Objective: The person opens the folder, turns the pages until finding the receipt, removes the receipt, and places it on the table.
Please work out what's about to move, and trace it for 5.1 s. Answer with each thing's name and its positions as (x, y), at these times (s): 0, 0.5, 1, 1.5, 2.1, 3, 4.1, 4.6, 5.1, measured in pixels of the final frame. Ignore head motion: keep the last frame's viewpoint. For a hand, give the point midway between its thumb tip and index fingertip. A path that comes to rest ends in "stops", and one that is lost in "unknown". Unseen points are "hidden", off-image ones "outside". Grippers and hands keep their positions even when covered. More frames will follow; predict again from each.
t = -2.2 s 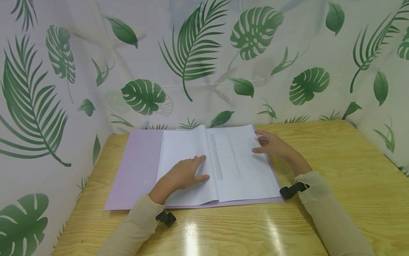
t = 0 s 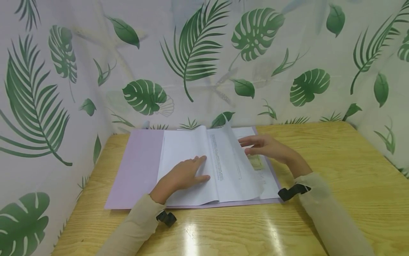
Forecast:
white printed page: (234, 161) (230, 161) (224, 156) (219, 156) (212, 158) (201, 158) (194, 158) (192, 159) (190, 161)
right hand: (245, 145) (239, 148) (235, 149) (232, 152) (231, 155) (227, 155) (224, 154) (226, 152) (231, 147)

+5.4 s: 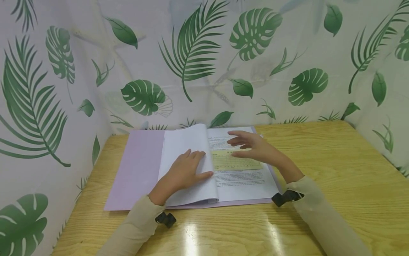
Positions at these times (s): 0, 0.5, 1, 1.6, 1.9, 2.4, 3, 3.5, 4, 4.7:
right hand: (234, 143) (240, 140) (246, 144) (249, 146) (250, 147) (249, 150) (249, 151) (250, 147) (252, 146) (257, 141)

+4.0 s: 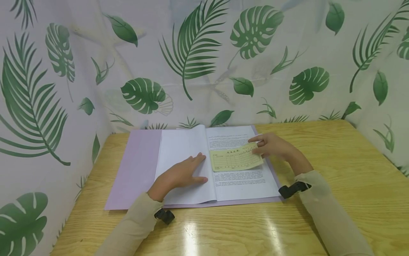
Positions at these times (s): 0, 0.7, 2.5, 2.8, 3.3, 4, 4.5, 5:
yellow paper receipt: (236, 158) (240, 154) (295, 140) (296, 142) (300, 143) (297, 146) stops
right hand: (252, 145) (257, 140) (307, 123) (312, 125) (314, 128) (314, 134) (313, 133) (315, 130)

